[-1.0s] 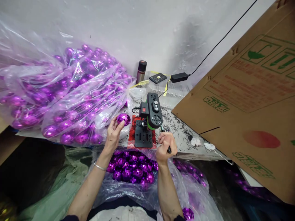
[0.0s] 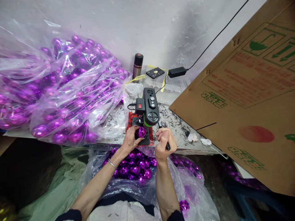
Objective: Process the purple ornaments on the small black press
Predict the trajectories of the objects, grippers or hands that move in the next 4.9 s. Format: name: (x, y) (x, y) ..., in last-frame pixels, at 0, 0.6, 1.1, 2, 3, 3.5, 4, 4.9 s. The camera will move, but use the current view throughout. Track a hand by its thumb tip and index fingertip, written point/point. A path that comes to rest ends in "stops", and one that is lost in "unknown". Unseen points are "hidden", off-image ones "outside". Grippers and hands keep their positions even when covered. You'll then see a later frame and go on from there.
black press lever handle: (166, 144) (161, 148) (159, 149) (161, 147) (161, 146) (161, 146) (161, 146) (168, 142)
purple faceted ball ornament: hidden hidden hidden hidden hidden (124, 105) (128, 112) (137, 128)
left hand: (143, 137)/(140, 128) (144, 137)/(139, 127) (145, 137)/(140, 127) (145, 136)/(141, 127) (110, 106)/(111, 102) (128, 109)/(124, 102) unknown
right hand: (164, 132)/(156, 141) (160, 138)/(152, 145) (159, 143)/(150, 146) (162, 138)/(154, 145) (160, 137)/(153, 144) (160, 137)/(153, 144) (160, 138)/(153, 145) (167, 129)/(157, 140)

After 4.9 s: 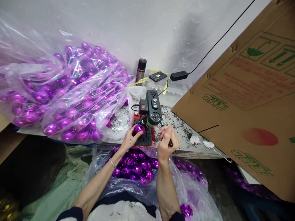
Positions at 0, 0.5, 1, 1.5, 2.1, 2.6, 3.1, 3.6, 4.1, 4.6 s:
black press lever handle: (170, 141) (169, 142) (161, 147) (161, 148) (161, 148) (159, 147) (165, 145) stops
purple faceted ball ornament: (140, 129) (144, 130) (145, 132) (145, 133) (145, 132) (145, 131) (142, 149) hidden hidden hidden
purple faceted ball ornament: hidden hidden hidden hidden hidden hidden hidden (115, 112) (127, 127) (136, 134)
left hand: (143, 131)/(140, 126) (146, 136)/(143, 125) (148, 137)/(143, 127) (148, 138)/(143, 128) (147, 137)/(143, 127) (148, 135)/(144, 126) (132, 141)/(133, 131) (117, 116)/(116, 108) (131, 129)/(130, 121) (141, 137)/(136, 127)
right hand: (169, 129)/(160, 139) (167, 131)/(159, 140) (162, 139)/(154, 145) (161, 142)/(153, 145) (161, 142)/(153, 145) (160, 140)/(153, 145) (164, 135)/(156, 142) stops

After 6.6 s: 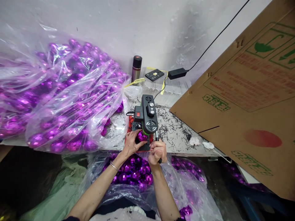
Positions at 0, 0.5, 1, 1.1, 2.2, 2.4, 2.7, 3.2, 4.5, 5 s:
black press lever handle: (159, 157) (155, 155) (166, 155) (163, 157) (163, 156) (168, 152) (168, 152) (164, 155) (159, 156) (166, 154)
purple faceted ball ornament: (142, 136) (142, 136) (141, 149) (139, 154) hidden hidden hidden hidden hidden hidden
purple faceted ball ornament: hidden hidden hidden hidden (118, 118) (127, 125) (138, 135) (142, 136) stops
left hand: (145, 139)/(142, 131) (145, 140)/(142, 131) (144, 154)/(142, 142) (140, 155)/(138, 142) (121, 119)/(119, 114) unknown
right hand: (158, 151)/(150, 153) (156, 151)/(148, 153) (163, 142)/(156, 152) (161, 144)/(154, 153) (162, 144)/(153, 153) (164, 140)/(156, 149) (163, 140)/(155, 147) (161, 144)/(154, 151) (159, 151)/(150, 153) (163, 144)/(155, 151)

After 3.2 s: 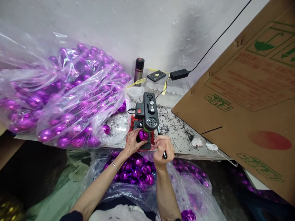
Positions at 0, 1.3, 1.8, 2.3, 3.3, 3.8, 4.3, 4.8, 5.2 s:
purple faceted ball ornament: (106, 130) (106, 130) (106, 130) (115, 133) (133, 139) (132, 135) (139, 134) (143, 135) (144, 134)
left hand: (145, 139)/(142, 129) (146, 140)/(143, 130) (146, 141)/(143, 130) (110, 131)/(114, 126) (135, 138)/(132, 131) (137, 133)/(134, 134) (142, 137)/(137, 129) (146, 138)/(142, 129) (146, 139)/(142, 129)
right hand: (161, 141)/(153, 148) (159, 149)/(151, 151) (163, 141)/(155, 148) (160, 143)/(152, 150) (160, 143)/(152, 151) (159, 144)/(152, 150) (159, 144)/(152, 150) (160, 144)/(152, 150) (159, 146)/(151, 150)

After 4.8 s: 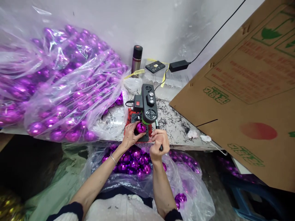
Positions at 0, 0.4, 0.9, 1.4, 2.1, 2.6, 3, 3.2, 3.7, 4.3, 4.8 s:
purple faceted ball ornament: hidden hidden hidden hidden (118, 100) (118, 99) (133, 126) (135, 127) (138, 126) (142, 128) (141, 128)
left hand: (143, 131)/(139, 122) (144, 131)/(139, 122) (143, 131)/(140, 122) (143, 131)/(140, 122) (118, 101)/(118, 98) (121, 99)/(118, 95) (135, 129)/(132, 121) (138, 130)/(134, 122) (141, 130)/(136, 121) (143, 132)/(138, 124) (142, 133)/(138, 124)

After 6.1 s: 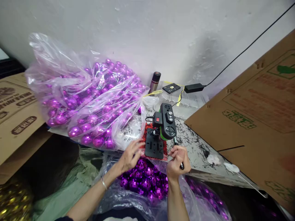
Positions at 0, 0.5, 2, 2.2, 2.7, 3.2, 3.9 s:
black press lever handle: (181, 163) (179, 163) (180, 163) (179, 164) (175, 165) (174, 164) (185, 160)
purple faceted ball ornament: hidden (131, 114) (156, 143) (156, 143) (156, 144) (155, 143) (154, 154)
left hand: (138, 151)/(145, 144) (133, 118)/(134, 113) (158, 147)/(156, 137) (158, 148)/(154, 137) (158, 149)/(154, 138) (158, 148)/(154, 137) (154, 160)/(155, 148)
right hand: (179, 151)/(170, 159) (179, 152)/(169, 158) (178, 152)/(169, 159) (177, 153)/(168, 158) (174, 158)/(164, 159) (174, 158)/(165, 159) (183, 147)/(173, 154)

